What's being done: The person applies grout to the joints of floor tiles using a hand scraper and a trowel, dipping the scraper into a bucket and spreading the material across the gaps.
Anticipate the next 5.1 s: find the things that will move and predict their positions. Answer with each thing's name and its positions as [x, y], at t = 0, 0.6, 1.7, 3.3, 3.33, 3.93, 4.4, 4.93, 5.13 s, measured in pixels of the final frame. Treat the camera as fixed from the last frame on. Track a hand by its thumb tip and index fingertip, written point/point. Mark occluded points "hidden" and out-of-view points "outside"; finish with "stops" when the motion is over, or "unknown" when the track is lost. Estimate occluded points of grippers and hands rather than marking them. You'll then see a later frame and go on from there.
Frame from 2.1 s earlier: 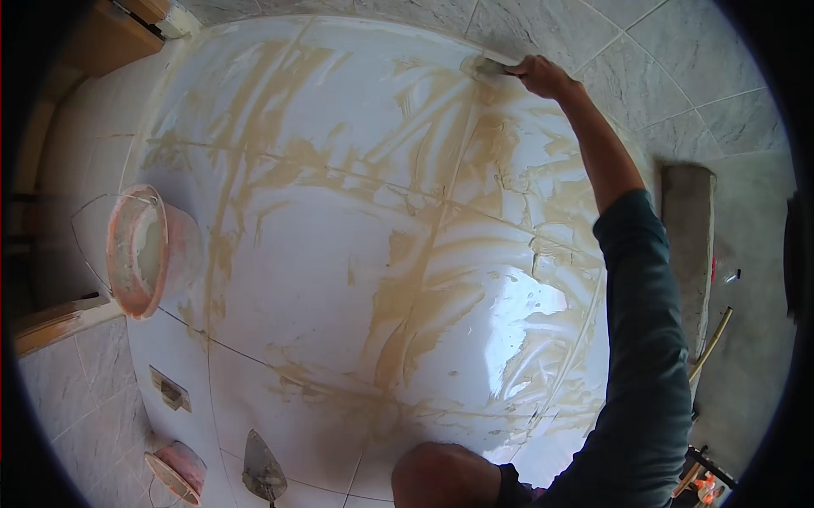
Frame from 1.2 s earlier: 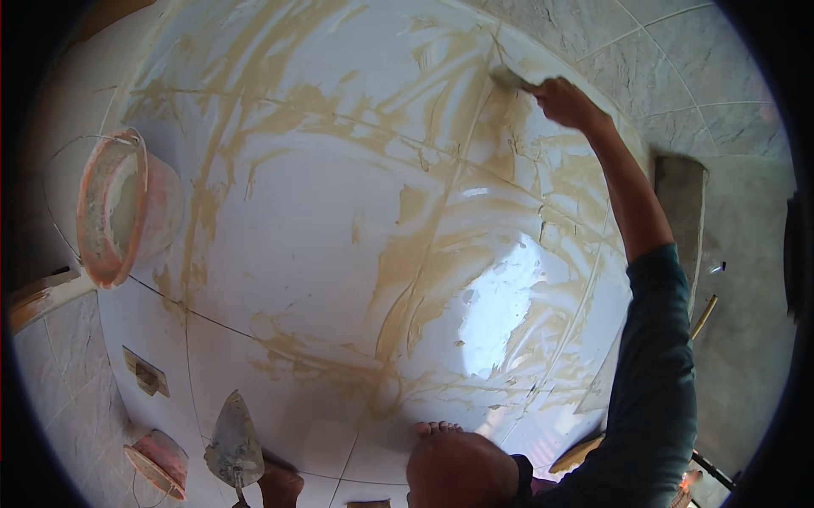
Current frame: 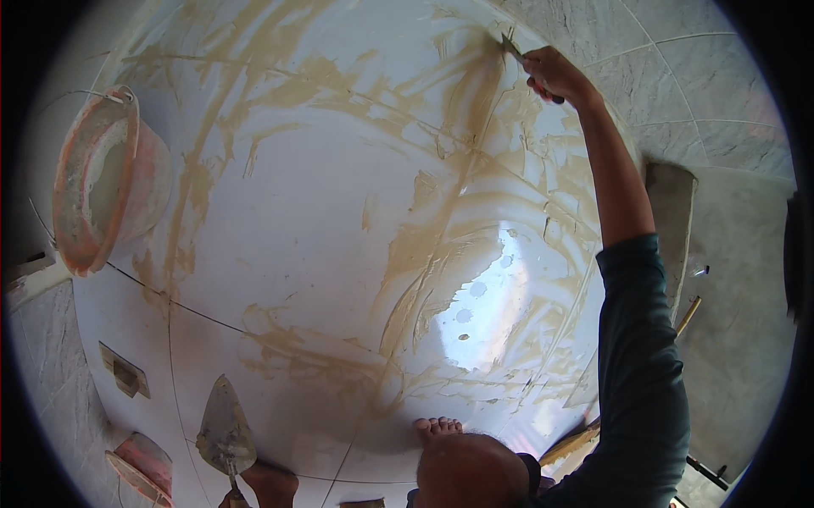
metal scraper with black handle: [520, 57] [523, 120] [520, 96] [529, 110] [527, 92] [501, 149] [503, 199] [485, 177] [479, 248]
pointed trowel with wooden handle: hidden [235, 435] [248, 452] [248, 442] [250, 442] [264, 457] [263, 469] [246, 493] [255, 498]
right hand: [526, 63]/[530, 78] [528, 133]/[516, 123] [545, 118]/[527, 107] [540, 100]/[533, 97] [543, 94]/[535, 90] [523, 155]/[515, 151] [519, 200]/[505, 191] [516, 205]/[499, 195] [506, 252]/[490, 236]

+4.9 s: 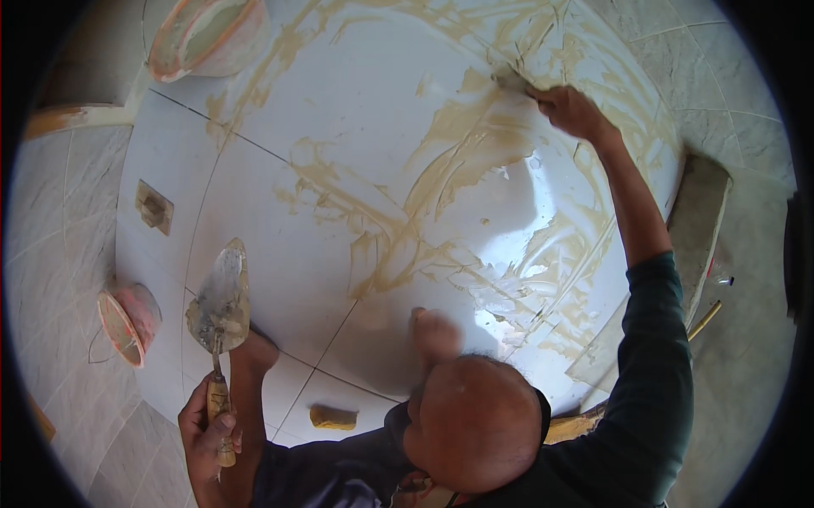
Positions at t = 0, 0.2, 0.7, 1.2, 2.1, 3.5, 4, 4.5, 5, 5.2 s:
metal scraper with black handle: [524, 86] [512, 143] [521, 93] [401, 267] [491, 175] [536, 57] [295, 128] [253, 129] [245, 233] [299, 256]
pointed trowel with wooden handle: [219, 315] [225, 322] [215, 337] [214, 345] [194, 405] [188, 330] [182, 272] [173, 193] [196, 160] [208, 161]
left hand: [230, 417]/[217, 375] [236, 422]/[223, 380] [230, 433]/[216, 392] [231, 442]/[214, 402] [236, 496]/[207, 454] [204, 419]/[195, 378] [190, 346]/[193, 313] [159, 274]/[172, 243] [156, 231]/[176, 204] [169, 232]/[189, 204]
right hand: [548, 113]/[535, 106] [535, 150]/[523, 137] [526, 108]/[521, 113] [419, 290]/[410, 267] [503, 177]/[488, 162] [559, 79]/[545, 68] [335, 115]/[309, 117] [283, 133]/[262, 121] [235, 257]/[251, 238] [288, 279]/[310, 264]

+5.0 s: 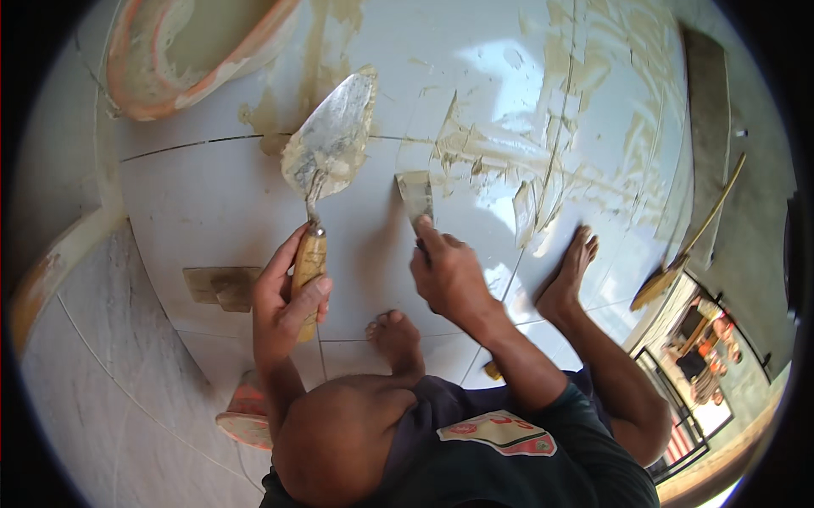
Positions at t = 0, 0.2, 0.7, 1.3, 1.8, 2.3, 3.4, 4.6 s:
metal scraper with black handle: [420, 208] [505, 206] [447, 186] [436, 150] [422, 167] [453, 170] [394, 180] [339, 138]
pointed trowel with wooden handle: [326, 151] [352, 145] [336, 163] [405, 172] [398, 179] [344, 230] [294, 270] [297, 263]
left hand: [330, 275]/[316, 223] [347, 263]/[334, 213] [338, 244]/[337, 207] [387, 237]/[397, 216] [355, 245]/[386, 238] [327, 302]/[350, 281] [350, 311]/[330, 298] [349, 311]/[331, 296]
right hand: [425, 240]/[429, 211] [512, 233]/[514, 210] [457, 225]/[460, 197] [456, 178]/[449, 154] [449, 197]/[442, 179] [468, 181]/[467, 175] [403, 191]/[404, 181] [331, 173]/[343, 169]

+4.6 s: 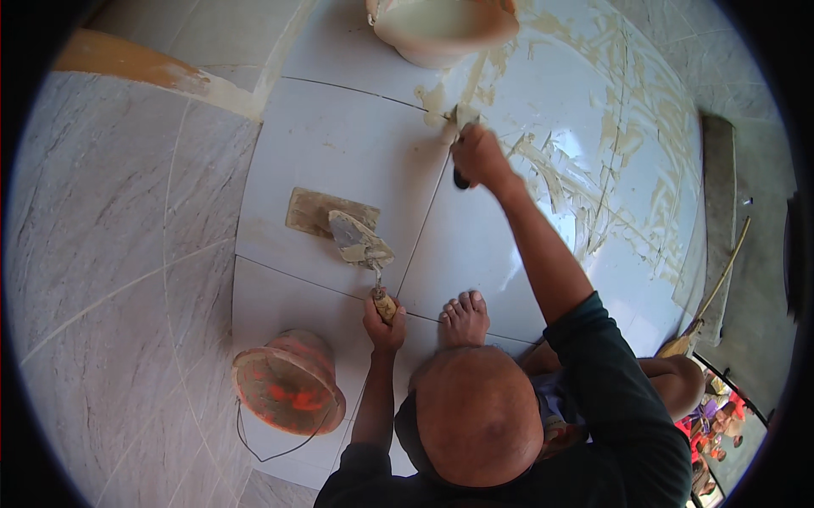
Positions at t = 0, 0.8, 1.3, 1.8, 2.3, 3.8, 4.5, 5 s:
metal scraper with black handle: [464, 131] [387, 118] [381, 140] [364, 93] [577, 206] [628, 81] [606, 222] [610, 227]
pointed trowel with wooden handle: [364, 245] [363, 246] [360, 246] [350, 247] [348, 242] [395, 208] [410, 185] [409, 182]
left hand: [401, 308]/[385, 289] [399, 309]/[384, 290] [399, 309]/[383, 290] [394, 310]/[378, 291] [391, 310]/[372, 288] [423, 269]/[408, 248] [428, 261]/[417, 238] [426, 256]/[414, 234]
right hand: [450, 154]/[455, 159] [380, 142]/[387, 140] [376, 144]/[383, 146] [387, 114]/[386, 113] [591, 221]/[590, 217] [634, 92]/[632, 97] [618, 227]/[613, 224] [619, 239]/[617, 244]

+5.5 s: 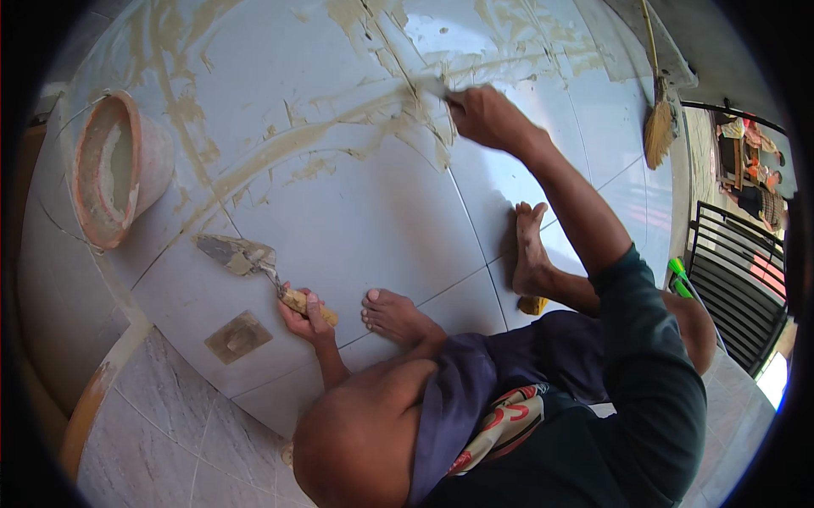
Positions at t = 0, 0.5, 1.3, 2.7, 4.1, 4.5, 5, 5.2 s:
metal scraper with black handle: [443, 93] [477, 148] [476, 142] [486, 205] [476, 156] [415, 113] [509, 200] [466, 206]
pointed trowel with wooden handle: [244, 257] [245, 251] [247, 246] [272, 253] [351, 400] [366, 450] [365, 404] [366, 407]
left hand: [309, 295]/[289, 284] [310, 291]/[290, 279] [310, 286]/[289, 274] [321, 311]/[299, 297] [414, 364]/[383, 363] [442, 448]/[412, 452] [433, 420]/[405, 418] [433, 421]/[405, 419]
right hand: [460, 112]/[460, 113] [506, 160]/[485, 149] [507, 163]/[486, 150] [531, 204]/[501, 194] [484, 144]/[478, 144] [443, 116]/[431, 112] [530, 193]/[505, 194] [505, 207]/[485, 203]

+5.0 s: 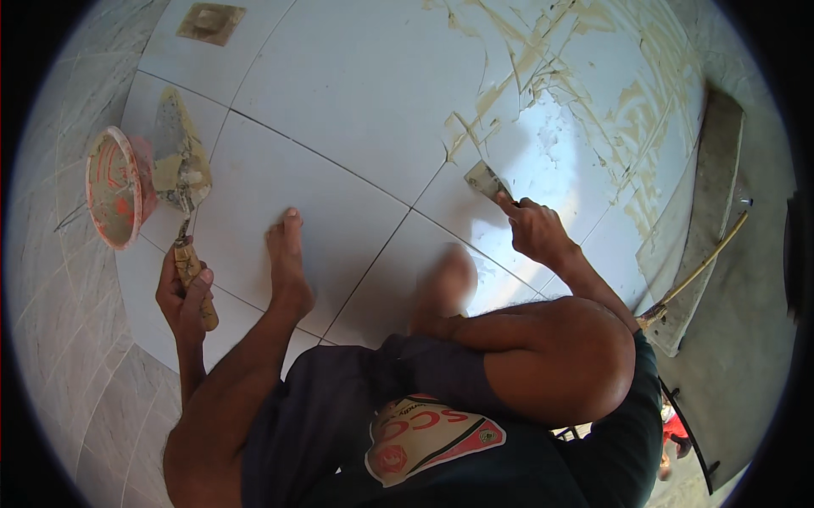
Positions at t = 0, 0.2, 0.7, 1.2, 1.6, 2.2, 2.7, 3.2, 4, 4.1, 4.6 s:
metal scraper with black handle: [493, 190] [464, 141] [449, 183] [441, 218] [444, 197] [429, 214] [469, 177] [570, 184] [608, 240] [606, 254] [385, 199]
pointed trowel with wooden handle: [181, 168] [178, 174] [175, 184] [171, 187] [168, 187] [170, 189] [300, 94] outside [521, 97] [483, 133] [390, 113]
left hand: [203, 268]/[187, 237] [202, 272]/[186, 241] [195, 276]/[181, 247] [194, 278]/[181, 249] [193, 279]/[179, 250] [192, 280]/[178, 250] [268, 190]/[265, 150] outside [465, 95]/[476, 84] [423, 122]/[439, 111] [331, 172]/[338, 141]
right hand: [515, 206]/[496, 182] [489, 182]/[479, 158] [479, 219]/[463, 193] [450, 234]/[440, 212] [457, 223]/[445, 197] [448, 238]/[438, 214] [478, 205]/[476, 184] [571, 196]/[570, 182] [603, 262]/[606, 244] [598, 285]/[604, 263] [373, 230]/[390, 210]

